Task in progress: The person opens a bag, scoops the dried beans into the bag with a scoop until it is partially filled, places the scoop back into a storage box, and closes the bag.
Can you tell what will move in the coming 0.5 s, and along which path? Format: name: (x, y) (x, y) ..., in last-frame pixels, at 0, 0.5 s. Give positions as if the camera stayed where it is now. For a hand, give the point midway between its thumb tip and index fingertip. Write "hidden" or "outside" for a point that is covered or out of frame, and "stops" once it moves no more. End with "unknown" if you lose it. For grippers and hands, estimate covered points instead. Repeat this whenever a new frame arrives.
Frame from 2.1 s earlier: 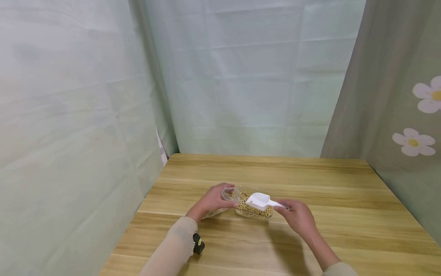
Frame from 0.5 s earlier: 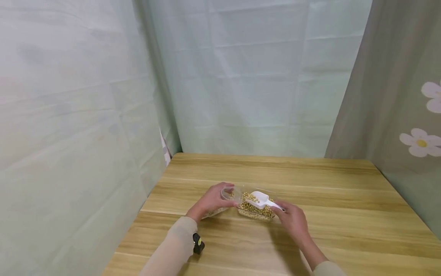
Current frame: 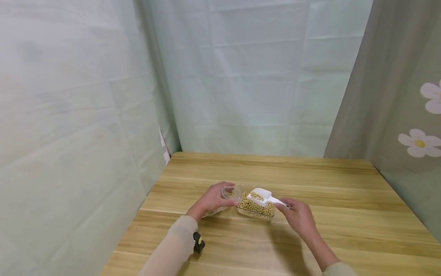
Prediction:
white plastic scoop: (263, 197) (246, 196)
right hand: (269, 202) (251, 200)

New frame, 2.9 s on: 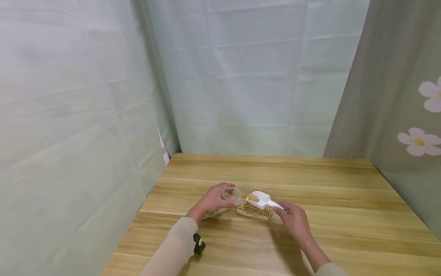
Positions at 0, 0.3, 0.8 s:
white plastic scoop: (261, 199) (263, 197) (243, 194)
right hand: (267, 206) (269, 203) (248, 199)

